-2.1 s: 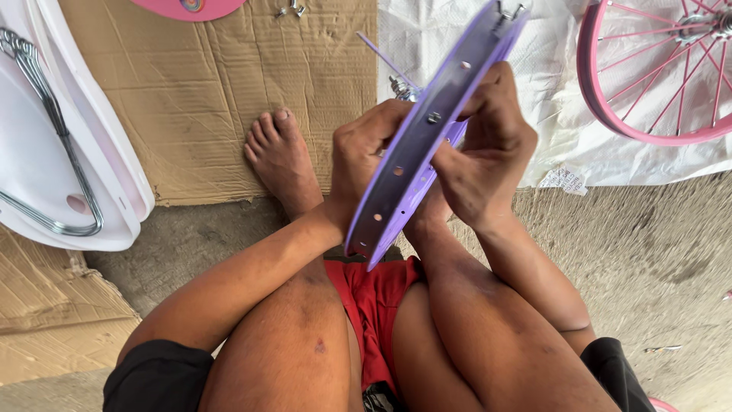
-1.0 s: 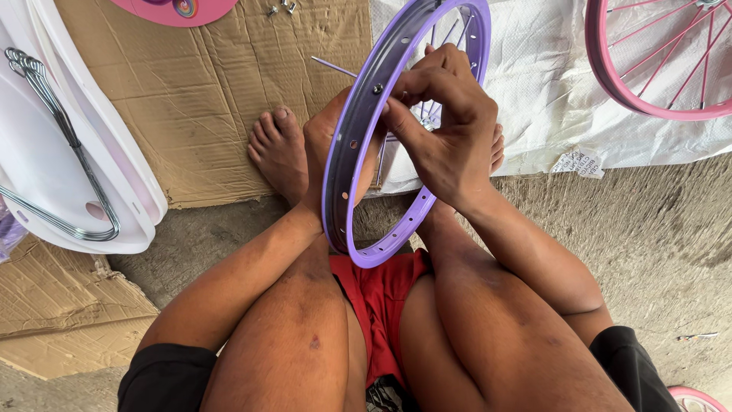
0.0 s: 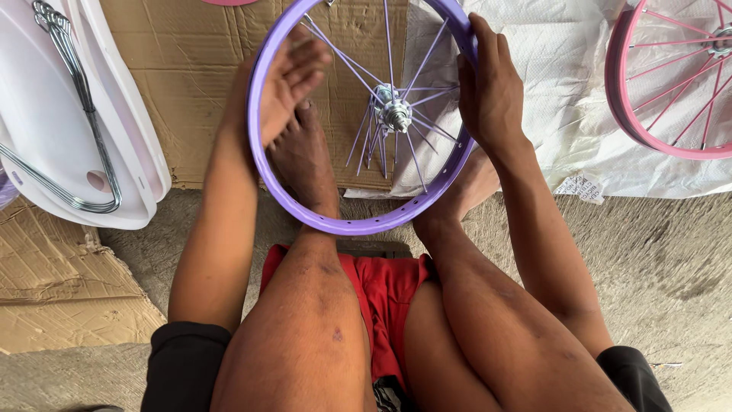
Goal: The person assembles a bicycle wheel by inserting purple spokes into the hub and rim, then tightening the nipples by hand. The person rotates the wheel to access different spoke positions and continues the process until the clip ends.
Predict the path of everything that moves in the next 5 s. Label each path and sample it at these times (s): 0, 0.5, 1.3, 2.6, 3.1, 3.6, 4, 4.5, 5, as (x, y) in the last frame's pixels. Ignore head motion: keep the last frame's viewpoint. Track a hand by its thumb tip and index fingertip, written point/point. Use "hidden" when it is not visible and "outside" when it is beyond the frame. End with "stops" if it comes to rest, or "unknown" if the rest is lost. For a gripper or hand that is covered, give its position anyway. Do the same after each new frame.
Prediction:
purple spoked bicycle wheel: (366, 105) (379, 104) (381, 104) (389, 99) (426, 111) (434, 113) (430, 110) stops
small silver spoke nipple: hidden hidden hidden hidden hidden hidden (319, 48) (329, 57) (321, 69)
left hand: (270, 41)/(288, 33) (375, 135)/(373, 110) (388, 132)/(380, 129) (355, 140)/(344, 139) (306, 16)/(292, 13) unknown
right hand: (464, 56)/(476, 15) (482, 49)/(485, 17) (487, 43)/(483, 17) (367, 141)/(364, 128) (403, 151)/(405, 145) (416, 129)/(419, 125) (405, 115)/(409, 113) (415, 98)/(416, 100) (394, 124)/(395, 121)

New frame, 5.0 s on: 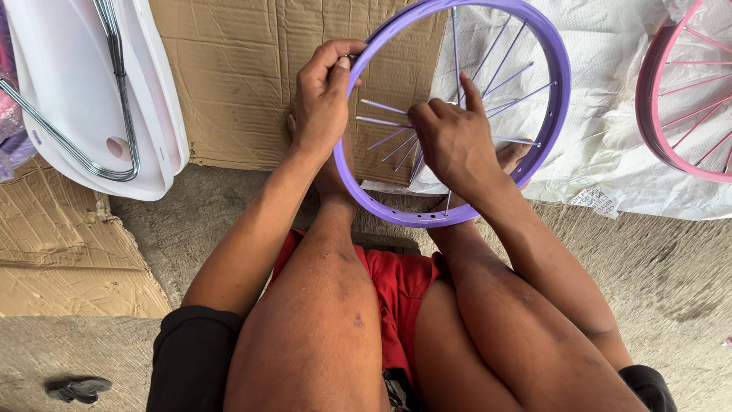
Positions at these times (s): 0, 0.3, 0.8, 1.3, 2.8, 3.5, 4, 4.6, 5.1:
purple spoked bicycle wheel: (451, 111) (434, 114) (428, 117) (421, 116) (344, 88) (343, 85) (346, 84) (362, 92) (363, 92)
left hand: (347, 57)/(365, 48) (326, 87)/(337, 77) (380, 112)/(385, 96) (375, 130)/(380, 133) (298, 159)/(306, 162) (288, 145)/(300, 143) (289, 144)/(296, 144) (306, 162)/(310, 167) (303, 161)/(305, 165)
right hand: (417, 119)/(417, 116) (404, 130)/(404, 126) (397, 136)/(396, 130) (548, 106)/(558, 86) (476, 133)/(490, 113) (477, 124)/(484, 117) (475, 124)/(489, 111) (485, 111)/(523, 50) (500, 59)/(524, 30)

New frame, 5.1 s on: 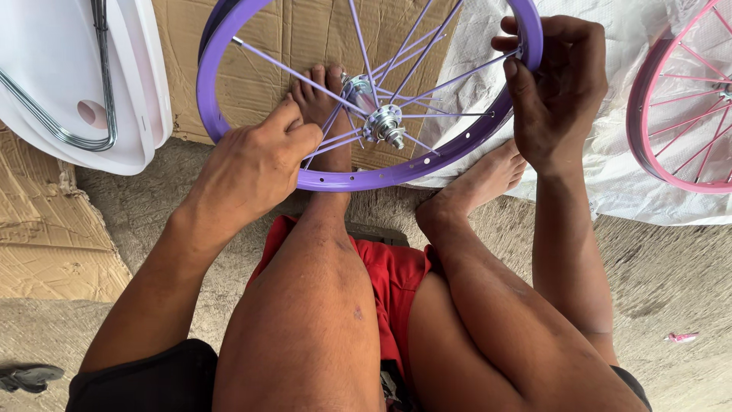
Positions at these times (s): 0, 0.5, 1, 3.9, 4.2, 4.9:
purple spoked bicycle wheel: (368, 74) (381, 76) (390, 79) (436, 102) (402, 83) (383, 79)
left hand: (298, 143)/(300, 147) (312, 137)/(315, 142) (324, 144)/(328, 146) (358, 117)/(368, 120) (329, 104)/(337, 108) (314, 112)/(327, 112)
right hand: (510, 54)/(537, 26) (512, 59)/(535, 52) (521, 70)/(556, 10) unknown

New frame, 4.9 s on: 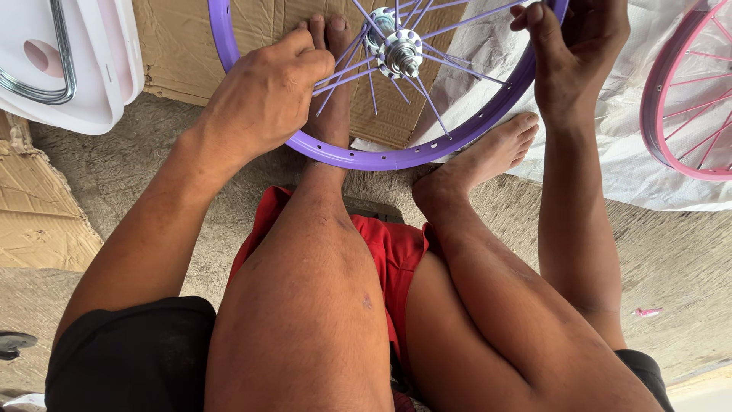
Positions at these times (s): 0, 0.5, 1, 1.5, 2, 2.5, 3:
right hand: (534, 1)/outside (520, 14)/outside (527, 19)/outside (534, 23)/(544, 29) (533, 17)/outside (529, 16)/outside (532, 37)/outside

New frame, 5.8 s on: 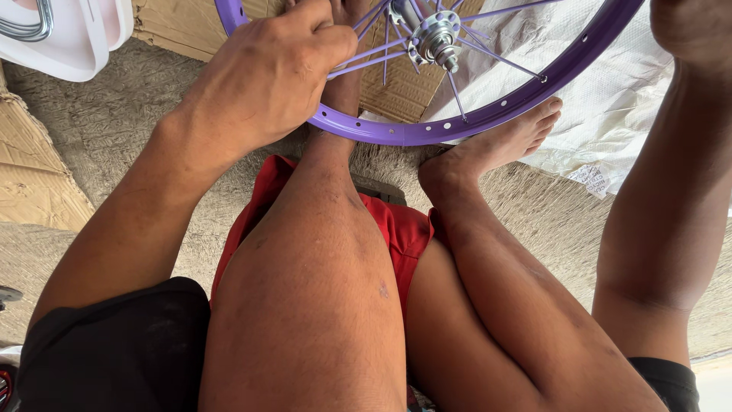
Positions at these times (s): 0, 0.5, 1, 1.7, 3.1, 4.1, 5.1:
purple spoked bicycle wheel: (429, 23) (426, 19) (435, 16) outside outside (440, 14) (439, 15)
left hand: (328, 47)/(331, 54) (323, 47)/(324, 56) (337, 43)/(347, 42) (362, 42)/(356, 50) outside outside (266, 1)/outside

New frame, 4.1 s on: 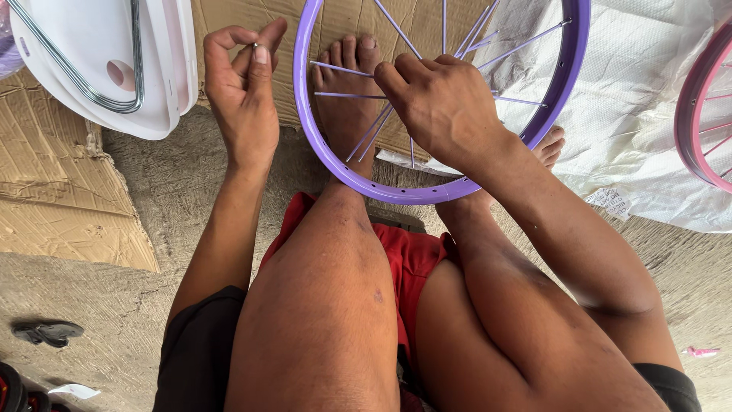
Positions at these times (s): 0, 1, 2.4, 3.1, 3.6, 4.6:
small silver spoke nipple: (255, 46) (293, 64) (292, 66) hidden hidden hidden
left hand: (262, 49)/(257, 40) (299, 70)/(293, 56) (297, 70)/(291, 58) (300, 65)/(297, 53) stops

